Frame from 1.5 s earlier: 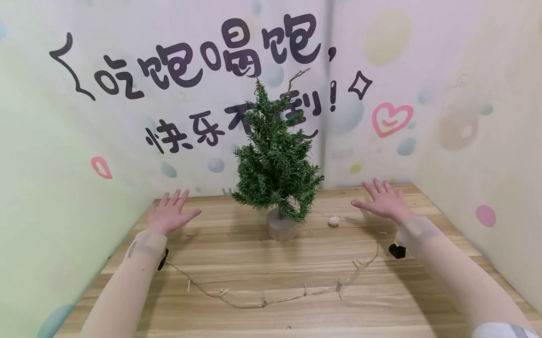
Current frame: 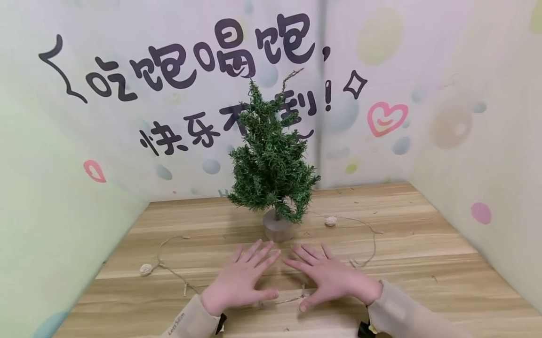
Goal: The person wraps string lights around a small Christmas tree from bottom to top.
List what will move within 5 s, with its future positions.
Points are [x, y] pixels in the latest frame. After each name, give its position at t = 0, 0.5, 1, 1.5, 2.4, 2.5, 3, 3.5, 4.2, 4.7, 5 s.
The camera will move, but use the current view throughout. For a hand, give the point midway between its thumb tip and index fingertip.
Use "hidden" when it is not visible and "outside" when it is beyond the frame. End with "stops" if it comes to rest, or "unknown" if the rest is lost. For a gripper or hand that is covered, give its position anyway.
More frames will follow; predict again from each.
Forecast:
string lights with white woven balls: [283, 301] [283, 301] [273, 295] [278, 270] [271, 261] [267, 256] [255, 242] [256, 239] [244, 228] [236, 229] [237, 237]
left hand: [278, 270] [280, 292] unknown
right hand: [291, 281] [307, 288] [315, 290] [303, 278] [303, 271] [304, 268] [305, 251] [309, 247] [312, 235] [317, 242] [317, 247]

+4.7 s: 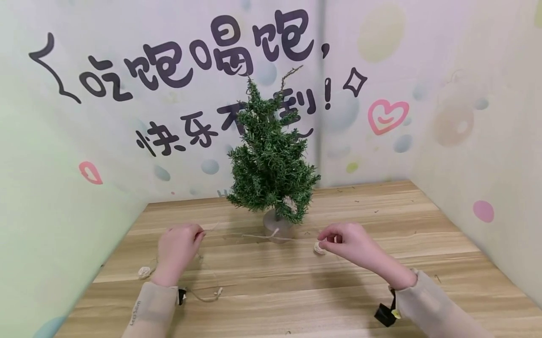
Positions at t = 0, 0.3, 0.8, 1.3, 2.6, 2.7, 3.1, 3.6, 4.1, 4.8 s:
string lights with white woven balls: [235, 234] [236, 243] [238, 253] [273, 256] [223, 226] [221, 227] [201, 220] [172, 221] [191, 197] [199, 184]
left hand: [203, 234] [202, 244] [213, 250] [265, 261] [202, 223] [197, 221] [156, 209] [133, 204] [143, 205] [156, 188]
right hand: [318, 243] [318, 248] [317, 248] [312, 257] [307, 254] [306, 254] [291, 253] [266, 220] [287, 188] [300, 176]

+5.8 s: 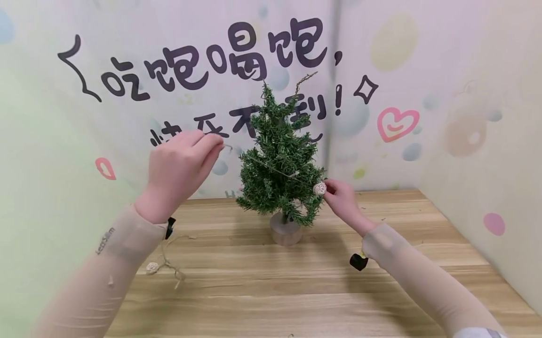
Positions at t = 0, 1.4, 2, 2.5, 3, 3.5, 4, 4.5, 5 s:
string lights with white woven balls: [230, 148] [262, 141] [258, 143] [241, 152] [237, 150] [235, 109] [240, 49] [246, 35] [250, 70]
left hand: [220, 144] [246, 131] [251, 136] [226, 158] [200, 162] [190, 116] [199, 42] [209, 32] [220, 75]
right hand: [318, 188] [283, 158] [285, 147] [292, 136] [309, 124] [325, 113] [326, 104] [325, 97] [326, 111]

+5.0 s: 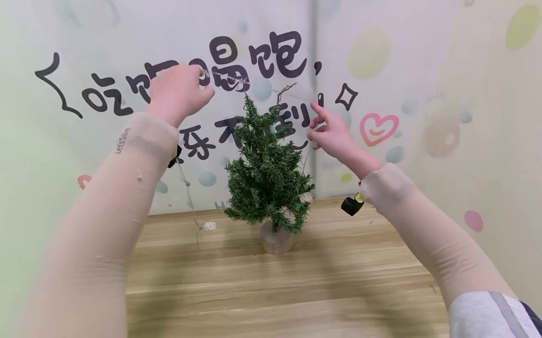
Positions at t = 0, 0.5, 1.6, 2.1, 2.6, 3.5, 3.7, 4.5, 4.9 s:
string lights with white woven balls: [232, 82] [225, 104] [217, 114] [217, 98] [229, 77] [231, 82] [230, 109] [198, 150] [190, 151]
left hand: [203, 87] [198, 114] [191, 129] [186, 96] [201, 67] [209, 84] [211, 106] [169, 155] [155, 155]
right hand: [308, 118] [312, 136] [309, 156] [310, 152] [309, 158] [306, 136] [307, 143] [298, 166] [302, 170]

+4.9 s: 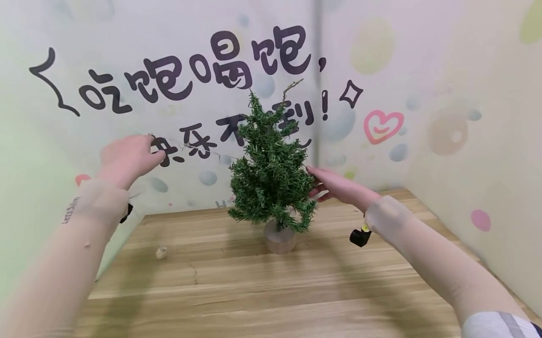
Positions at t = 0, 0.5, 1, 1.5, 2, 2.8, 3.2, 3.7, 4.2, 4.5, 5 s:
string lights with white woven balls: [191, 150] [191, 162] [221, 198] [250, 202] [236, 208] [246, 217] [256, 225] [250, 230] [259, 219] [258, 222] [268, 202]
left hand: [154, 154] [159, 181] [217, 217] [250, 242] [217, 248] [186, 243] [187, 238] [182, 235] [195, 222] [227, 207] [254, 172]
right hand: [306, 170] [315, 167] [290, 191] [242, 227] [245, 199] [277, 206] [271, 215] [261, 218] [279, 205] [281, 204] [264, 170]

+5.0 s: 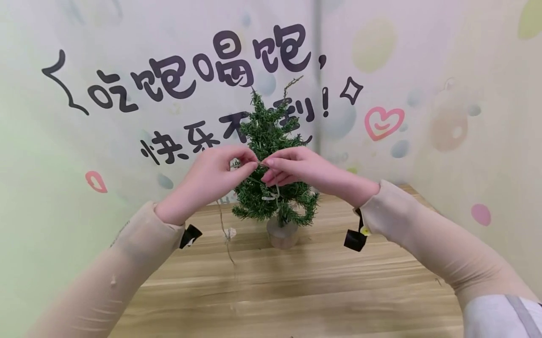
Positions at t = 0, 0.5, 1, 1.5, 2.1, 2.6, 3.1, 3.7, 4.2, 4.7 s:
string lights with white woven balls: [269, 195] [278, 190] [265, 160] [265, 156] [275, 147] [272, 148] [272, 138] [279, 128] [284, 109] [297, 92]
left hand: [255, 167] [249, 188] [214, 205] [184, 206] [171, 180] [152, 162] [153, 83] [174, 61] [196, 33] [223, 8]
right hand: [265, 165] [266, 169] [280, 148] [285, 145] [298, 141] [302, 145] [298, 154] [304, 154] [309, 151] [316, 145]

